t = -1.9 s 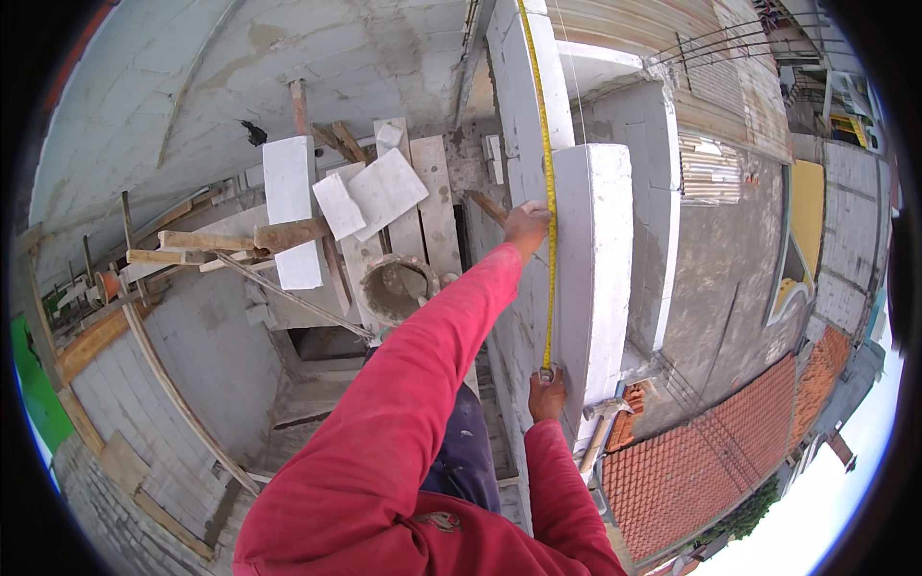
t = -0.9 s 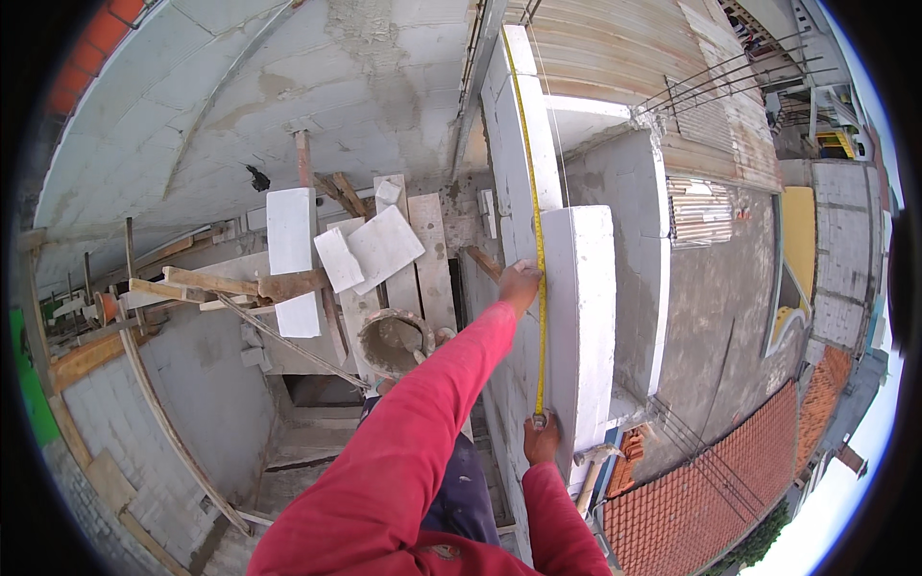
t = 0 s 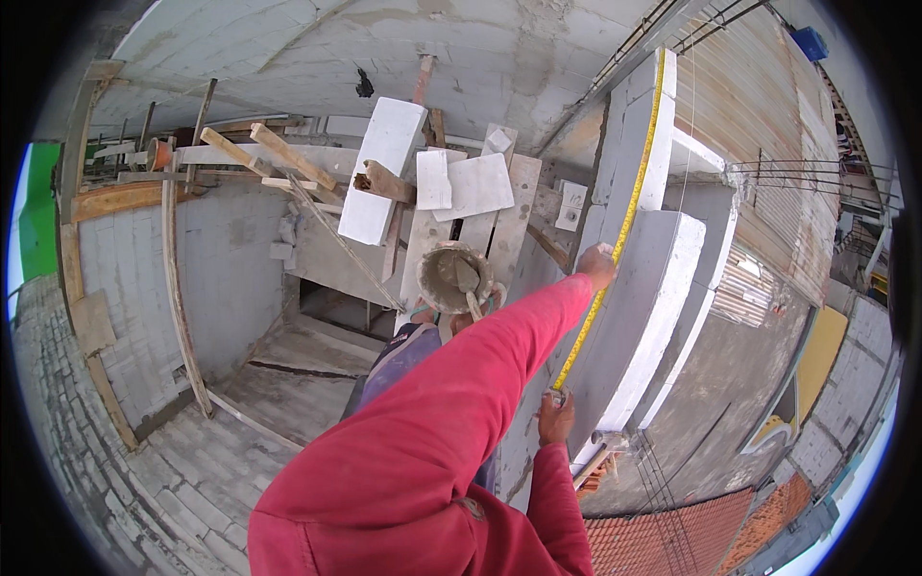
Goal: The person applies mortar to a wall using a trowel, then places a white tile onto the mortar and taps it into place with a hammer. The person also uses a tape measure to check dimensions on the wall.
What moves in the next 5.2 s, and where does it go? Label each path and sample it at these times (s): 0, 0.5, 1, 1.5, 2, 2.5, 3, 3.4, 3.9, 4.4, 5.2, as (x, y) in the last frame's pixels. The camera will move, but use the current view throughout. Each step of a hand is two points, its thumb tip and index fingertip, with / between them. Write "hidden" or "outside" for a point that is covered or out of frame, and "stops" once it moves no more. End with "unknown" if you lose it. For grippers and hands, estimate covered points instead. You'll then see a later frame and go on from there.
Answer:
tape measure with yellow blade: (555, 396) (550, 355) (546, 339) (512, 368) (418, 402) (344, 425) (348, 392) (331, 324) (324, 317) (325, 308) (343, 301)
small white block offcut: (432, 180) (432, 180) (432, 180) (432, 180) (432, 180) (432, 180) (432, 180) (440, 174) (448, 170) (447, 172) (433, 188)
left hand: (609, 257)/(613, 251) (599, 246)/(602, 234) (584, 265)/(590, 264) (513, 347)/(518, 352) (404, 372)/(417, 375) (330, 408)/(340, 410) (333, 377)/(344, 378) (313, 317)/(321, 314) (309, 311)/(313, 307) (311, 305)/(314, 301) (326, 290)/(335, 286)
right hand: (546, 393)/(557, 387) (541, 350)/(551, 344) (540, 333)/(547, 326) (498, 374)/(498, 379) (420, 423)/(438, 398) (401, 469)/(409, 445) (415, 253)/(436, 226) (435, 194)/(467, 165) (442, 191)/(469, 159) (446, 189)/(466, 160) (353, 290)/(363, 276)

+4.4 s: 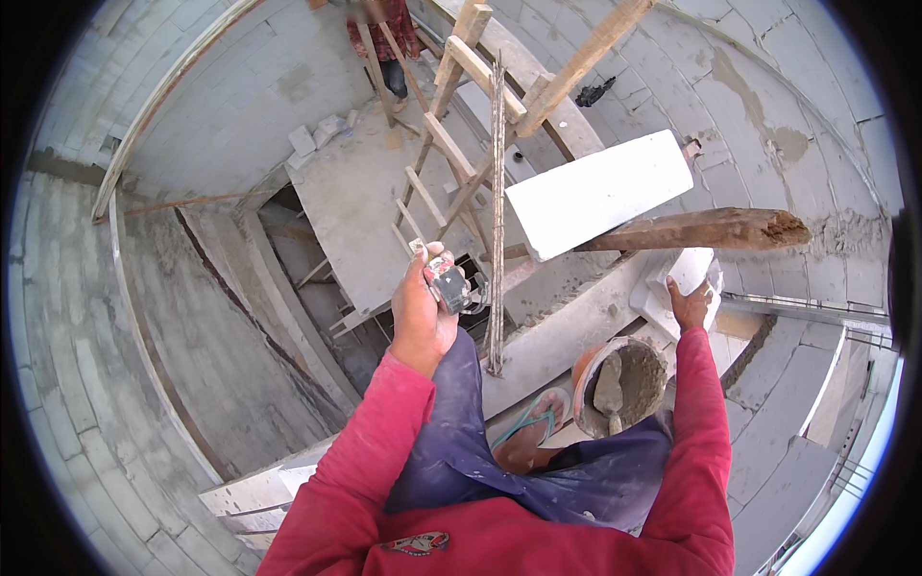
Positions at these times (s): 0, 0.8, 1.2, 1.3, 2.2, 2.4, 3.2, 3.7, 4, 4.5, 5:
tape measure with yellow blade: (448, 284) (516, 309) (551, 330) (546, 328) (482, 311) (501, 312) (601, 318) (616, 318) (611, 307) (628, 301) (635, 298)
bundle of hooked steel rods: (497, 216) (497, 216) (497, 216) (497, 216) (497, 216) (497, 216) (490, 205) (446, 220) (446, 237) (460, 268) (457, 264)
left hand: (423, 251)/(438, 251) (504, 262)/(523, 271) (555, 287)/(565, 299) (551, 286)/(561, 296) (492, 273)/(501, 274) (508, 274)/(515, 276) (613, 324)/(611, 312) (626, 327)/(622, 317) (621, 317)/(617, 308) (637, 310)/(634, 302) (638, 307)/(637, 296)
right hand: (669, 281)/(710, 276) (560, 313)/(556, 296) (579, 334)/(584, 303) (586, 330)/(593, 298) (642, 415)/(647, 415) (664, 404)/(669, 402) (480, 300)/(493, 295) (462, 320)/(469, 324) (458, 310)/(464, 313) (452, 296)/(456, 307) (449, 285)/(452, 296)

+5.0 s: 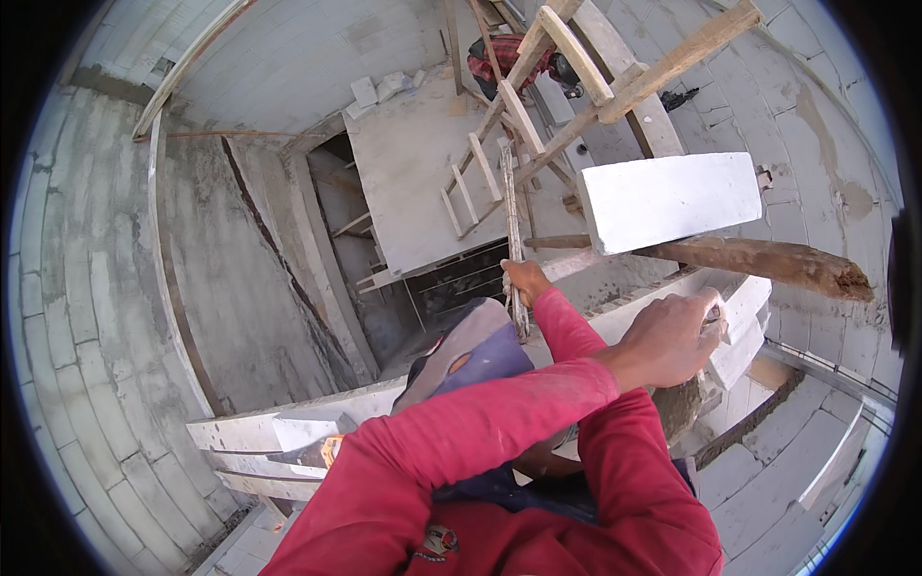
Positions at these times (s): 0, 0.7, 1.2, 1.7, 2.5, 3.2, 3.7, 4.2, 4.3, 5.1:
tape measure with yellow blade: (713, 314) (716, 313) (718, 316) (719, 317) (737, 301) (756, 276) (748, 297) (733, 314) (728, 322) (690, 353)
bundle of hooked steel rods: (514, 238) (510, 233) (517, 231) (505, 225) (491, 209) (479, 207) (465, 209) (460, 206) (457, 206) (451, 206)
left hand: (715, 325)/(713, 313) (713, 327)/(714, 311) (713, 330)/(715, 318) (713, 330)/(713, 319) (733, 319)/(725, 313) (750, 308)/(742, 305) (742, 314)/(736, 311) (732, 327)/(728, 316) (731, 333)/(726, 320) (703, 363)/(701, 335)
right hand: (501, 259)/(501, 271) (496, 240)/(496, 250) (503, 237)/(500, 247) (495, 235)/(494, 242) (500, 223)/(501, 233) (498, 218)/(502, 226) (483, 221)/(486, 231) (460, 225)/(463, 234) (454, 225)/(457, 235) (424, 228)/(428, 238)

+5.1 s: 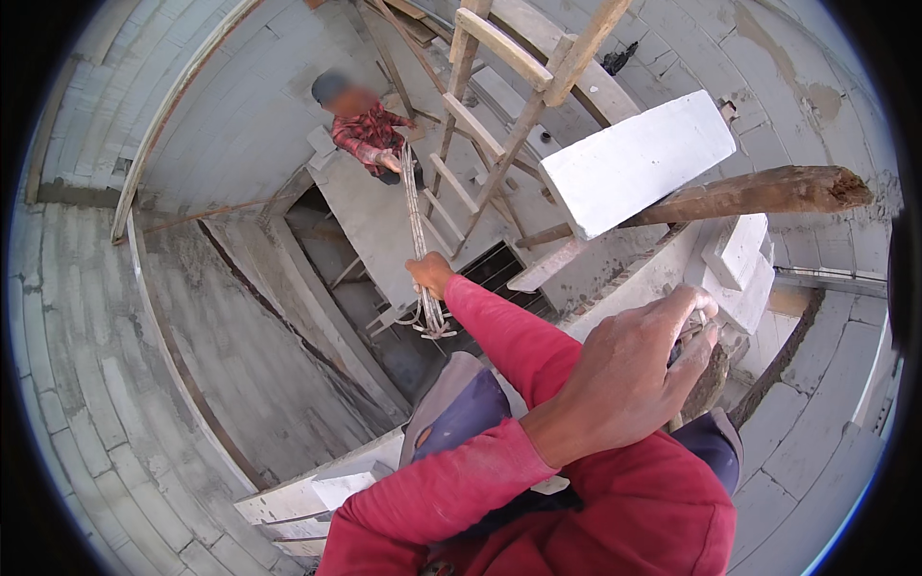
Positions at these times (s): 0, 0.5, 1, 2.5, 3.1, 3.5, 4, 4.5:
tape measure with yellow blade: (691, 328) (653, 321) (556, 249) (549, 240) (535, 229) (495, 245) (361, 371) (334, 370)
bundle of hooked steel rods: (419, 238) (426, 239) (490, 215) hidden hidden hidden hidden hidden
orange mortar bucket with trowel: (703, 374) (703, 374) (703, 374) (783, 296) stops
large white block: (638, 161) (638, 161) (638, 161) (638, 161) (638, 161) (599, 169) (543, 232) (572, 327)
left hand: (708, 336)/(699, 305) (674, 316)/(676, 293) (572, 195)/(575, 193) (572, 206)/(561, 214) (558, 193)/(549, 202) (526, 207)/(517, 220) (372, 319)/(379, 319) (370, 346)/(362, 315)
right hand: (404, 265)/(410, 273) (400, 256)/(406, 261) (595, 210)/(594, 209) (779, 352)/(771, 347) (671, 335)/(657, 333) (638, 174)/(618, 181) (550, 249)/(535, 244) (565, 377)/(552, 359)

